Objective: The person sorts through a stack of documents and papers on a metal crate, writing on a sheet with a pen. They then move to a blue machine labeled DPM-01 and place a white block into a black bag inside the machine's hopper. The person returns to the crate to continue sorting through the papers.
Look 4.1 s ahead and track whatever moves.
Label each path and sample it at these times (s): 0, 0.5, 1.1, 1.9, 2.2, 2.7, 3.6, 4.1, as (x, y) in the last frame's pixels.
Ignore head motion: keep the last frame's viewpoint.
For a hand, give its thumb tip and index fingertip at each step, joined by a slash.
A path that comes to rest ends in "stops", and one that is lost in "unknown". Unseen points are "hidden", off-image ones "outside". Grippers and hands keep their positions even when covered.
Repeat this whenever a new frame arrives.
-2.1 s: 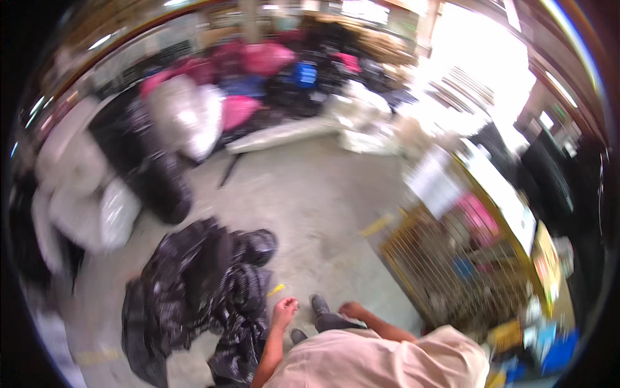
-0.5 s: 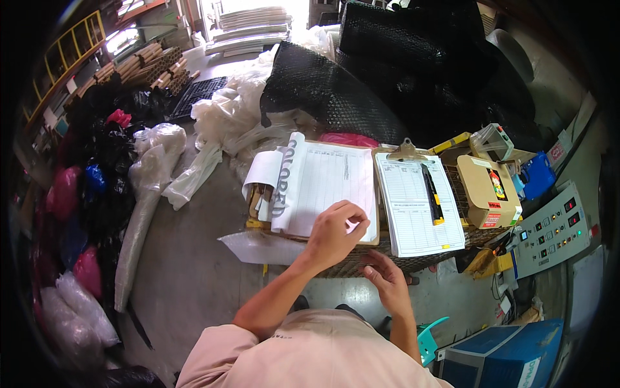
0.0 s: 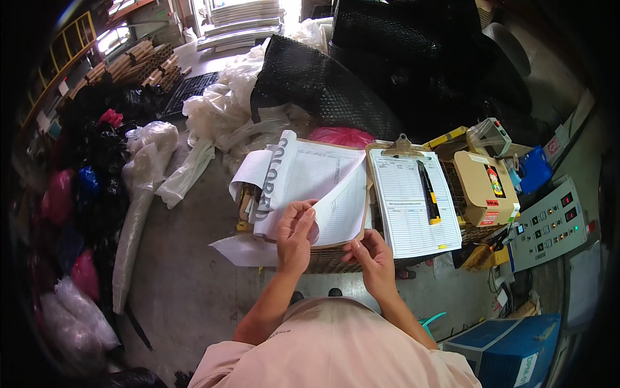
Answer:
stack of paper forms on brown backing board: (318, 192) (314, 194) (300, 192) (358, 189) (388, 184) (380, 194) stops
left hand: (309, 211)/(313, 210) (307, 221)/(308, 218) (294, 225)/(295, 220) (373, 288)/(373, 281) (342, 259)/(363, 222) (317, 213)/(297, 182) (399, 247)/(393, 190) (389, 244)/(390, 212)
right hand: (355, 240)/(351, 239) (347, 228)/(336, 218) (331, 237)/(329, 233) (396, 210)/(389, 196) (437, 208)/(428, 194) (430, 205)/(429, 195) (420, 236)/(428, 230) (385, 232)/(387, 223)

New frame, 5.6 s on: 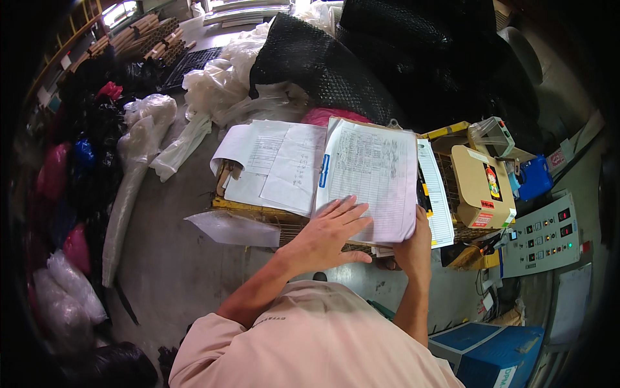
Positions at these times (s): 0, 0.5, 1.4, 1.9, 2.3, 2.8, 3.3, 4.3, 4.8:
stack of paper forms on brown backing board: (368, 180) (367, 181) (314, 191) (314, 192) (314, 193) (314, 192) (313, 194) (312, 191) (316, 197)
blue plastic paper fastener: (325, 171) (324, 164) (271, 173) (269, 179) (269, 181) (267, 181) (264, 181) (269, 173) (270, 176)
left hand: (363, 252)/(368, 216) (324, 175)/(317, 151) (274, 186)/(265, 176) (274, 189)/(264, 182) (274, 189)/(267, 182) (274, 188)/(251, 173) (270, 185)/(266, 178) stops
right hand: (392, 228)/(395, 205) (393, 228)/(396, 205) (285, 161)/(280, 155) (276, 172)/(273, 171) (275, 177)/(270, 176) (272, 177)/(266, 167) (268, 175)/(266, 169) (276, 169)/(277, 161) (277, 175)/(270, 172)

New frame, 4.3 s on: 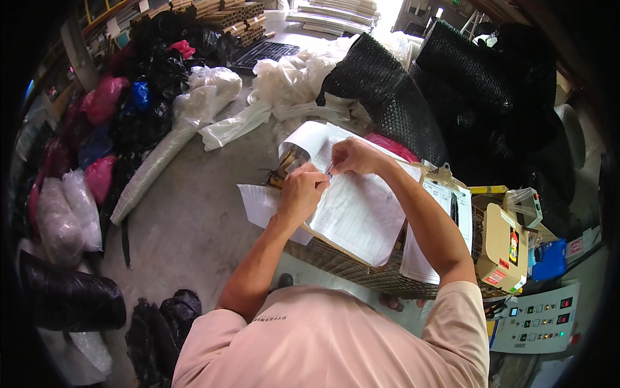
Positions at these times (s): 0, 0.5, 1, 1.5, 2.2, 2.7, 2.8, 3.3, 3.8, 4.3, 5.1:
right hand: (335, 174)/(338, 167) (336, 178)/(330, 173) (342, 171)/(335, 167) (335, 181)/(330, 177) (336, 181)/(330, 177) (336, 174)/(332, 171) (335, 174)/(335, 168) (334, 177)/(340, 163) stops

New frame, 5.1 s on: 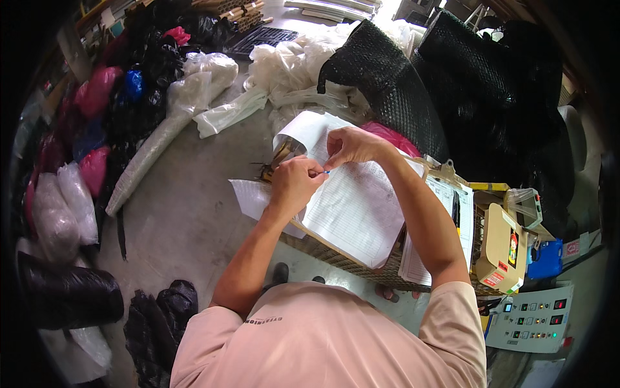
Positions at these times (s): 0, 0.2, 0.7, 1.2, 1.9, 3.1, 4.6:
right hand: (329, 168)/(334, 153) (331, 171)/(338, 155) (341, 167)/(336, 160) (341, 163)/(338, 159) (336, 169)/(329, 162) (336, 168)/(336, 164) (335, 177)/(329, 169)

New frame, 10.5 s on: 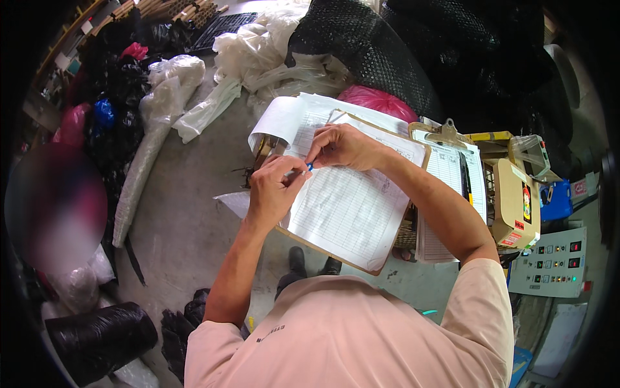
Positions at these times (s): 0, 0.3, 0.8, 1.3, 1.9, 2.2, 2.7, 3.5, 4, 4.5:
blue plastic paper fastener: (310, 167) (309, 168) (311, 162) (311, 166) (312, 165) (314, 161) (318, 155) (318, 157) (316, 169) (319, 158)
left hand: (309, 173)/(304, 167) (305, 175)/(304, 170) (306, 175)/(305, 169) (307, 175)/(305, 169) (308, 176)/(305, 172) (308, 173)/(306, 171) (311, 173)/(308, 165) (305, 173)/(306, 167) (307, 179)/(302, 137) (307, 170)/(302, 136)
right hand: (317, 168)/(308, 162) (314, 169)/(306, 164) (320, 157)/(312, 153) (320, 163)/(315, 160) (319, 159)/(316, 156) (324, 156)/(320, 152) (325, 138)/(325, 135) (330, 156)/(324, 146) (328, 165)/(323, 156) (331, 156)/(325, 144)

